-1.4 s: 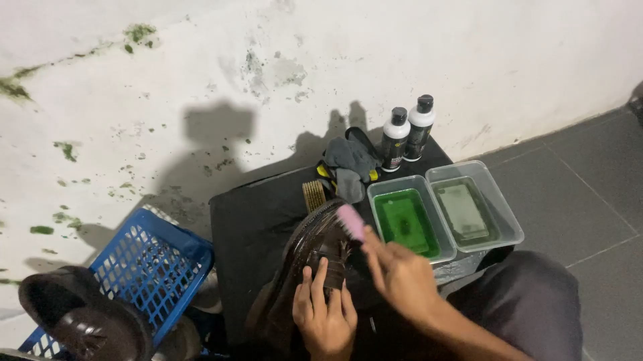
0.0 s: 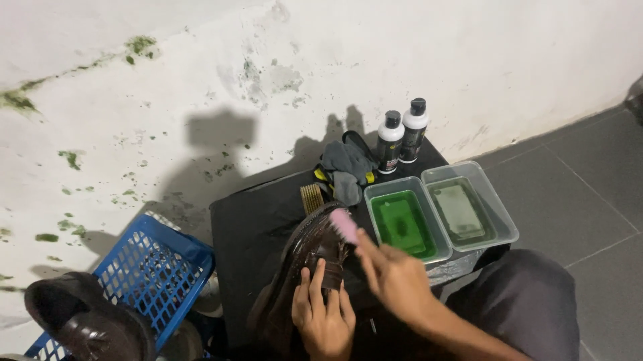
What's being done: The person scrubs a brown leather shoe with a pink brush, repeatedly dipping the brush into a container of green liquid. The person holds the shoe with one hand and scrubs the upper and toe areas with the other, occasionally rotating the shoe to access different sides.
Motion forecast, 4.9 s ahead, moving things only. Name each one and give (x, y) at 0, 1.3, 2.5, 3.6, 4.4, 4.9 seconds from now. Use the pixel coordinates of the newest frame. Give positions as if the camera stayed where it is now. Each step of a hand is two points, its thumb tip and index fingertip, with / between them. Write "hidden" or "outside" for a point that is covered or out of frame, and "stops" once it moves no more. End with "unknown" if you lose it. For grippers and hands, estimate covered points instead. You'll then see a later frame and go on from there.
pink brush: (350, 233) (346, 236) (360, 224) (340, 250) (332, 264) (348, 242)
left hand: (340, 284)/(337, 287) (339, 287)/(339, 279) (337, 285)/(339, 292) (340, 284)/(336, 280) (345, 296)/(345, 287) (344, 282)/(332, 278)
right hand: (361, 254)/(361, 230) (361, 257)/(358, 233) (372, 242)/(370, 221) (353, 271)/(349, 247) (346, 282)/(338, 258) (361, 259)/(356, 237)

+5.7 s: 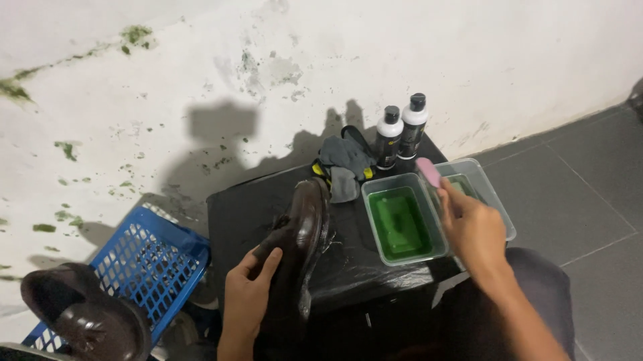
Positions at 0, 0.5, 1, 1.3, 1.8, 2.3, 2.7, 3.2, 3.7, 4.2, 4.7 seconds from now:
brown leather shoe: (294, 251) (287, 256) (295, 267) (296, 268) (286, 267) (276, 277) (277, 276) (276, 277) (278, 276) (282, 276) (287, 272)
pink brush: (434, 179) (380, 205) (463, 199) (460, 203) (457, 186) (349, 240) (351, 235) (330, 254) (315, 276) (320, 270) (353, 233)
left hand: (278, 250)/(277, 244) (287, 254)/(281, 251) (289, 278)/(284, 267) (289, 279)/(286, 267) (280, 270)/(278, 259) (276, 267)/(273, 279) (275, 268)/(273, 278) (271, 257)/(243, 286) (277, 263)/(252, 294) (279, 263)/(243, 292) (290, 276)/(269, 237)
right hand: (441, 195)/(443, 180) (394, 224)/(391, 203) (470, 206)/(476, 228) (466, 210)/(473, 231) (464, 200)/(463, 199) (362, 248)/(355, 228) (363, 239)/(357, 222) (341, 257)/(336, 246) (327, 282)/(320, 261) (333, 274)/(324, 258) (363, 236)/(361, 220)

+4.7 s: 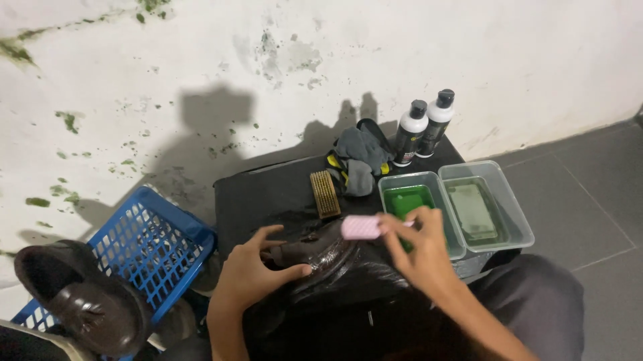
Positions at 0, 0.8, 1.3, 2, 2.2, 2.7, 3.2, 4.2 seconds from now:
left hand: (309, 266)/(284, 225) (314, 267)/(297, 248) (314, 266)/(299, 249) (311, 263)/(299, 252) (312, 264)/(294, 245) (311, 261)/(297, 247) (308, 260)/(298, 251) (306, 263)/(295, 252)
right hand: (383, 231)/(381, 214) (391, 231)/(392, 212) (388, 236)/(390, 218) (391, 236)/(383, 221) (382, 231)/(380, 225) (374, 225)/(376, 223) (383, 216)/(382, 214) (382, 228)/(381, 227)

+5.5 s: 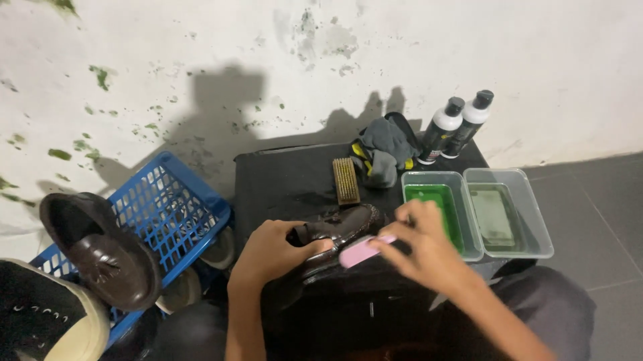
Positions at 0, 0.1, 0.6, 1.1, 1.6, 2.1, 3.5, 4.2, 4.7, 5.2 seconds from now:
pink brush: (367, 249) (388, 233) (387, 235) (382, 238) (384, 236) (379, 242) (396, 221) (353, 262) stops
left hand: (332, 242)/(312, 253) (331, 241)/(293, 257) (333, 239)/(297, 257) (329, 243)/(312, 240) (332, 241)/(316, 231) (333, 245)/(321, 232) (335, 237)/(322, 237) (337, 243)/(321, 233) (334, 235)/(319, 241) (336, 238)/(311, 223)
right hand: (371, 246)/(378, 233) (394, 234)/(400, 223) (394, 235)/(402, 224) (389, 236)/(399, 235) (391, 237)/(400, 224) (387, 240)/(396, 236) (403, 225)/(406, 214) (358, 258)/(368, 254) (354, 259)/(368, 246) (359, 260)/(372, 245)

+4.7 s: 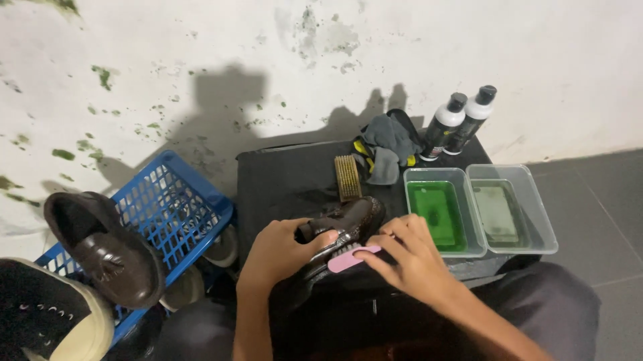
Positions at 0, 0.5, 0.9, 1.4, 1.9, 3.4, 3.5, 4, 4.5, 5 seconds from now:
pink brush: (355, 257) (360, 257) (351, 262) (354, 259) (359, 259) (348, 261) (355, 252) (368, 239) (387, 218) (395, 201)
left hand: (336, 234)/(321, 240) (338, 236)/(313, 222) (336, 236)/(317, 226) (333, 238)/(323, 232) (333, 239)/(320, 236) (336, 231)/(318, 230) (333, 231)/(324, 247) (333, 232)/(323, 245) (338, 231)/(327, 237) (341, 234)/(322, 228)
right hand: (356, 257)/(370, 244) (362, 258)/(374, 244) (353, 262)/(367, 250) (360, 256)/(369, 251) (363, 256)/(371, 248) (351, 261)/(365, 249) (359, 254)/(370, 240) (375, 238)/(379, 225) (398, 218)/(406, 212) (401, 201)/(415, 210)

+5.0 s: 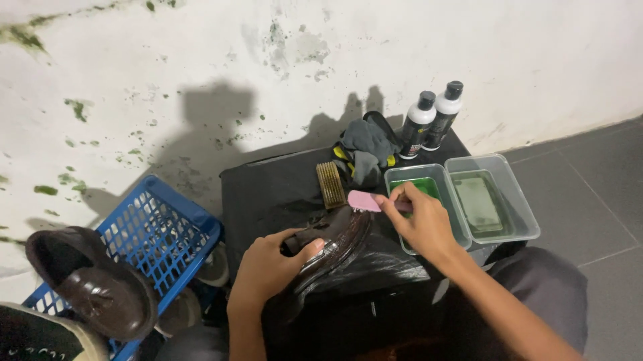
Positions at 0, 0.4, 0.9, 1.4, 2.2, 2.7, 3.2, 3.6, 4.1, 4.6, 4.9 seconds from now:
pink brush: (374, 203) (374, 204) (354, 245) (345, 251) (350, 245) (327, 267) (324, 280) (338, 266) (345, 263) (342, 266) (357, 249)
left hand: (320, 241)/(305, 236) (317, 239)/(306, 241) (316, 237)/(299, 263) (318, 235)/(314, 250) (326, 241)/(302, 231) (324, 236)/(292, 266) (323, 237)/(314, 254) (326, 236)/(315, 255) (331, 238)/(319, 241) stops
right hand: (379, 202)/(394, 209) (381, 205)/(394, 212) (362, 242)/(372, 234) (352, 250)/(362, 242) (353, 246)/(365, 231) (335, 267)/(344, 257) (329, 282)/(340, 272) (345, 264)/(353, 257) (351, 262)/(360, 250) (346, 266)/(354, 256) (362, 248)/(368, 239)

